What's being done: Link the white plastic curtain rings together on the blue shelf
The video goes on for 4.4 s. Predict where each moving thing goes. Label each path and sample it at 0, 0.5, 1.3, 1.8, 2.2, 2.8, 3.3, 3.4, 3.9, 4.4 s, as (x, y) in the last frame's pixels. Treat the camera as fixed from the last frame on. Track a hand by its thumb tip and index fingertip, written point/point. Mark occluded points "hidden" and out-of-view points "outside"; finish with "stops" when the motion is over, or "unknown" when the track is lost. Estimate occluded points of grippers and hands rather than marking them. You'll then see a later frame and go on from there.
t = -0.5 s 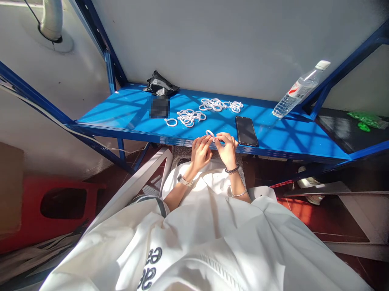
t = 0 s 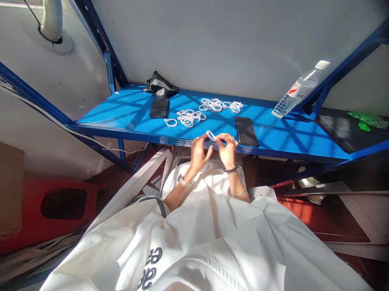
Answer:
white plastic curtain ring: (211, 136) (207, 139) (211, 147) (213, 152) (214, 154) (212, 147) (211, 146) (212, 146) (213, 152) (213, 152)
left hand: (211, 146)/(209, 134) (211, 143)/(207, 133) (219, 153)/(207, 138) (221, 157)/(208, 144) (223, 161)/(210, 148) (221, 154)/(211, 142) (219, 154)/(212, 137) (219, 154)/(213, 139) (222, 159)/(211, 148) (222, 159)/(208, 153)
right hand: (216, 136)/(215, 140) (213, 137)/(212, 141) (220, 140)/(216, 142) (223, 142)/(221, 148) (224, 145)/(224, 149) (224, 140)/(218, 141) (223, 145)/(221, 145) (224, 146)/(222, 145) (224, 148)/(222, 148) (224, 145)/(216, 147)

